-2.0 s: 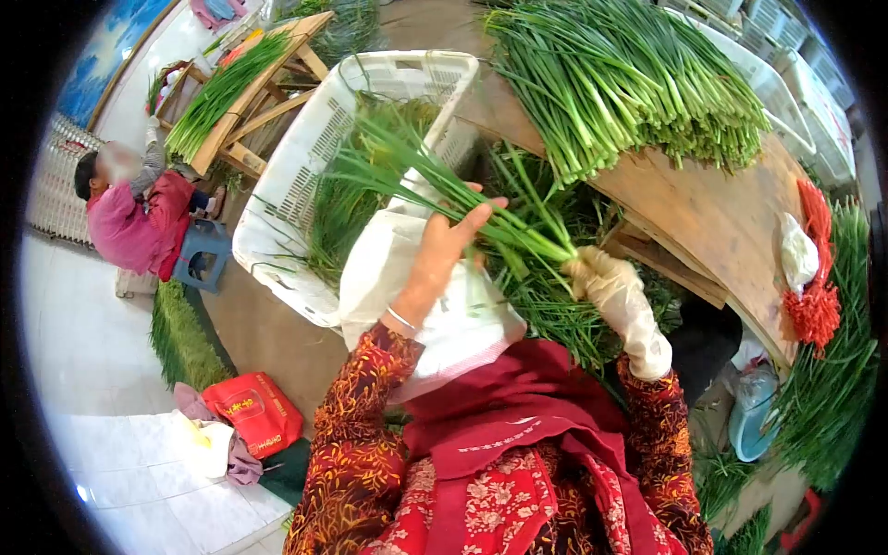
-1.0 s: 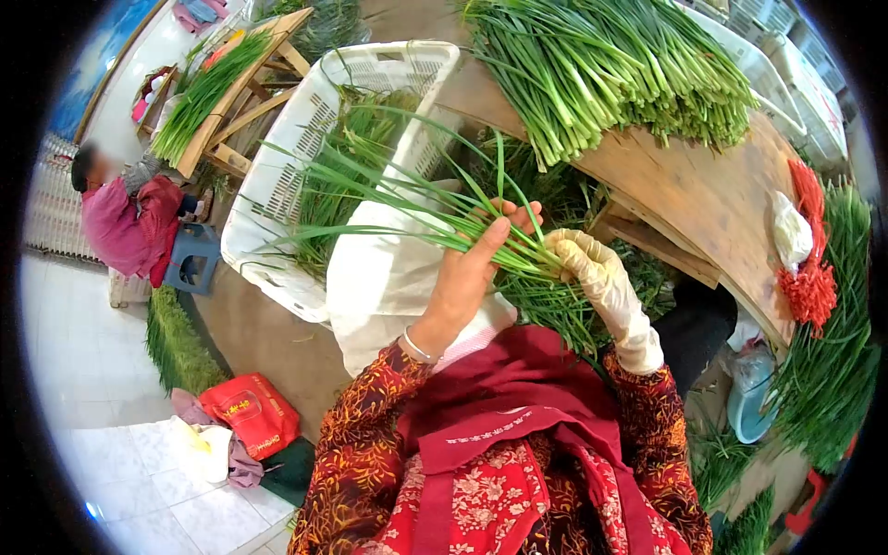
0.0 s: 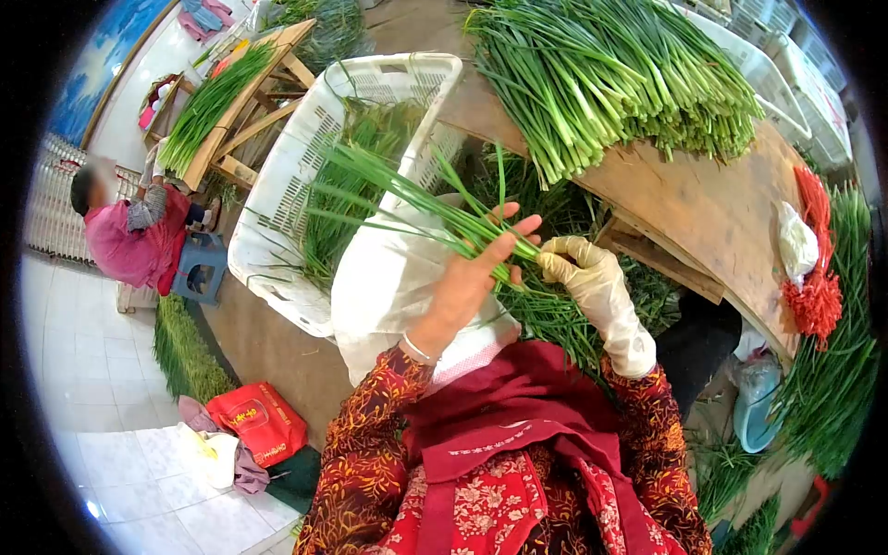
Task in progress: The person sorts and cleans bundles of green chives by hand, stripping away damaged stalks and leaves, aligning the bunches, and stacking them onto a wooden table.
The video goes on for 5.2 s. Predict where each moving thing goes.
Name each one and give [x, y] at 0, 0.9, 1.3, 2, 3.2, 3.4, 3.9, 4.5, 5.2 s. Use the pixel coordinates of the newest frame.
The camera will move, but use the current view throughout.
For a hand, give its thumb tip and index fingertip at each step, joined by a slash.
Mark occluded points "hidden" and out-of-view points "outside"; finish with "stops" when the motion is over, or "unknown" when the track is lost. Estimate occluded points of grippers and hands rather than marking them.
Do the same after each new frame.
bunch of green chives: hidden hidden hidden hidden hidden [556, 128] [538, 146] [407, 153] [509, 168]
left hand: [507, 234]/[517, 212] [486, 222]/[509, 210] [475, 213]/[502, 198] [495, 104]/[480, 86] [532, 124]/[503, 102] [539, 134]/[559, 119] [541, 150]/[565, 136] [441, 151]/[455, 144] [530, 197]/[538, 202]
right hand: [542, 262]/[541, 255] [530, 273]/[529, 278] [522, 273]/[512, 281] [625, 187]/[620, 158] [684, 99]/[665, 108] [604, 188]/[599, 180] [575, 210]/[563, 214] [604, 211]/[603, 201] [543, 228]/[544, 229]

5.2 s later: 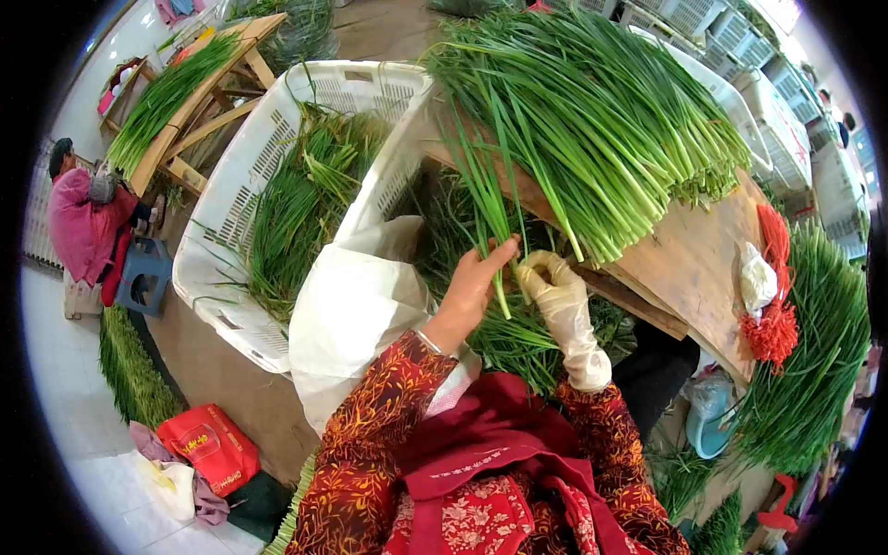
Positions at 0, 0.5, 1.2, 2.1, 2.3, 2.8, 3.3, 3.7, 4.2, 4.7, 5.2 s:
bunch of green chives: [486, 208] [477, 196] [504, 189] [507, 191] [506, 192] [516, 202] [515, 199] [512, 197] [429, 181] [511, 210] [515, 196]
left hand: [507, 241]/[512, 244] [506, 227]/[515, 233] [503, 231]/[531, 230] [539, 223]/[543, 218] [541, 225]/[546, 226] [539, 238]/[545, 239] [539, 233]/[542, 235] [536, 241]/[537, 243] [469, 203]/[480, 203] [547, 242]/[549, 249] [543, 262]/[540, 244]
right hand: [519, 275]/[518, 274] [583, 261]/[556, 271] [538, 285]/[528, 317] [596, 273]/[608, 263] [635, 245]/[645, 238] [569, 278]/[578, 274] [556, 272]/[560, 270] [553, 261]/[559, 258] [605, 293]/[618, 276] [564, 295]/[576, 286] [566, 277]/[574, 273]

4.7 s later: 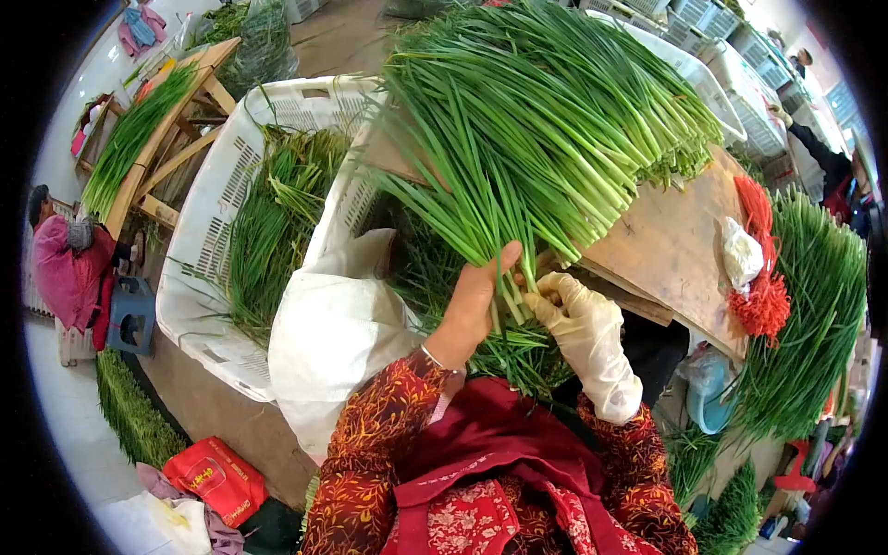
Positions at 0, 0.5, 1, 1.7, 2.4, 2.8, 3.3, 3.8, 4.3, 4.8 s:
bunch of green chives: [472, 215] [475, 199] [446, 231] [457, 220] [459, 217] [429, 210] [365, 197] [444, 221] stops
left hand: [511, 244]/[517, 250] [511, 264]/[507, 245] [505, 263]/[507, 250] [502, 253]/[505, 249] [506, 261]/[505, 258] [481, 242]/[481, 236] [429, 210]/[427, 197] [518, 249]/[517, 239] [515, 251]/[514, 243] [513, 263]/[509, 250]
right hand: [533, 298]/[546, 287] [534, 279]/[544, 273] [542, 277]/[549, 274] [542, 266]/[527, 269] [519, 275]/[516, 273] [535, 315]/[533, 313] [505, 374]/[506, 366] [569, 266]/[579, 258] [566, 288]/[575, 281] [543, 278]/[550, 274]

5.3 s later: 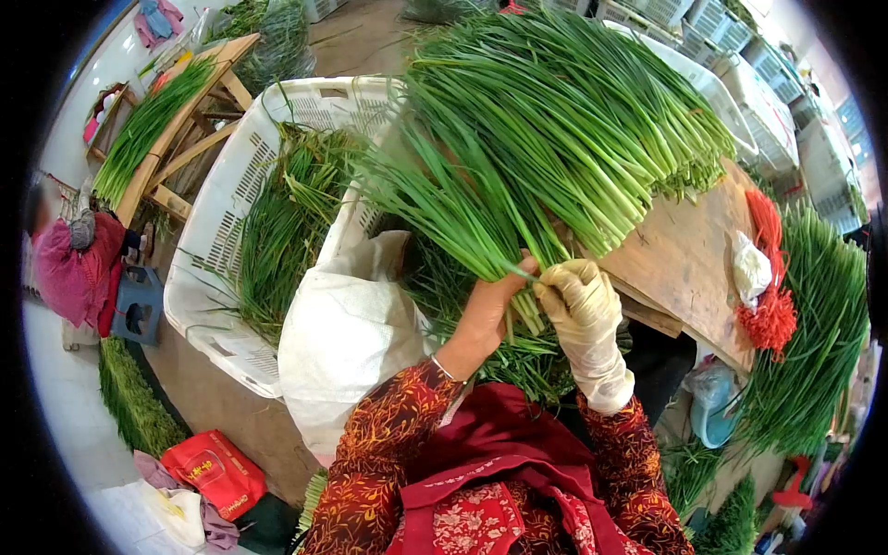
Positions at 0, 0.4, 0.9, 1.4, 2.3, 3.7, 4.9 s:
bunch of green chives: [458, 229] [455, 226] [439, 213] [426, 220] [395, 232] [459, 223] [454, 225]
left hand: [528, 265]/[529, 261] [526, 260]/[524, 251] [514, 256]/[520, 249] [492, 245]/[502, 239] [465, 251]/[469, 248] [519, 269]/[517, 259] [504, 270]/[504, 261]
right hand: [548, 284]/[555, 273] [545, 287]/[552, 283] [546, 298]/[548, 286] [554, 313]/[542, 301] [553, 311]/[540, 304] [536, 315]/[539, 309] [520, 276]/[521, 268]

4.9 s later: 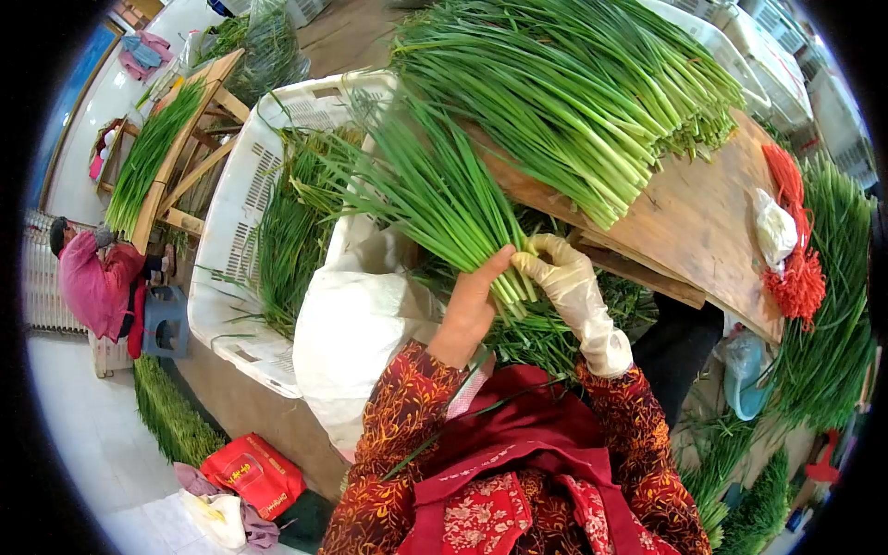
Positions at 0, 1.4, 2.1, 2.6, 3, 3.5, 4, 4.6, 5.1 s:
bunch of green chives: [451, 208] [451, 211] [453, 217] [370, 216] [435, 204] [412, 206] [449, 211] [453, 212] [462, 222]
left hand: [507, 250]/[509, 240] [522, 234]/[526, 225] [524, 257]/[522, 247] [477, 230]/[466, 209] [507, 233]/[503, 223] [475, 229]/[484, 222] [516, 248]/[517, 235] [524, 248]/[520, 234] [528, 266]/[525, 248]
right hand: [524, 255]/[526, 246] [633, 206]/[598, 225] [542, 268]/[548, 261] [608, 227]/[570, 243] [531, 286]/[537, 275] [603, 231]/[571, 242] [611, 217]/[581, 239] [542, 285]/[542, 297] [548, 233]/[541, 228]

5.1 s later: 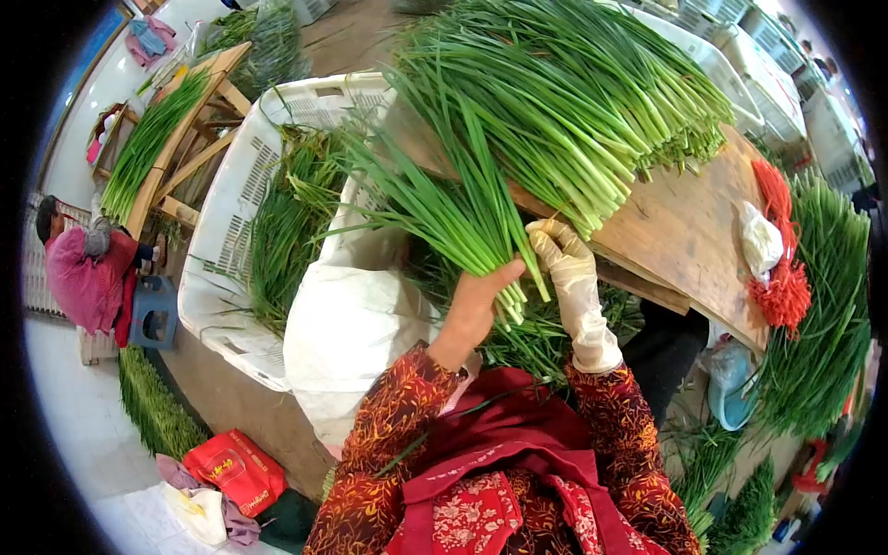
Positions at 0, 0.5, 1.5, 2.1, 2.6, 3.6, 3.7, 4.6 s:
bunch of green chives: [458, 222] [466, 226] [440, 241] [665, 206] [685, 236] [647, 221] [648, 227] [628, 227]
left hand: [520, 266]/[517, 249] [521, 268]/[520, 247] [528, 303]/[508, 244] [719, 315]/[714, 261] [717, 308]/[719, 268] [694, 314]/[695, 299] [694, 311]/[697, 298] [675, 311]/[682, 302]
right hand: [540, 235]/[533, 231] [533, 254]/[528, 247] [528, 333]/[529, 307] [717, 332]/[695, 319] [751, 341]/[734, 284] [695, 326]/[691, 325] [721, 356]/[712, 363] [727, 390]/[721, 400]

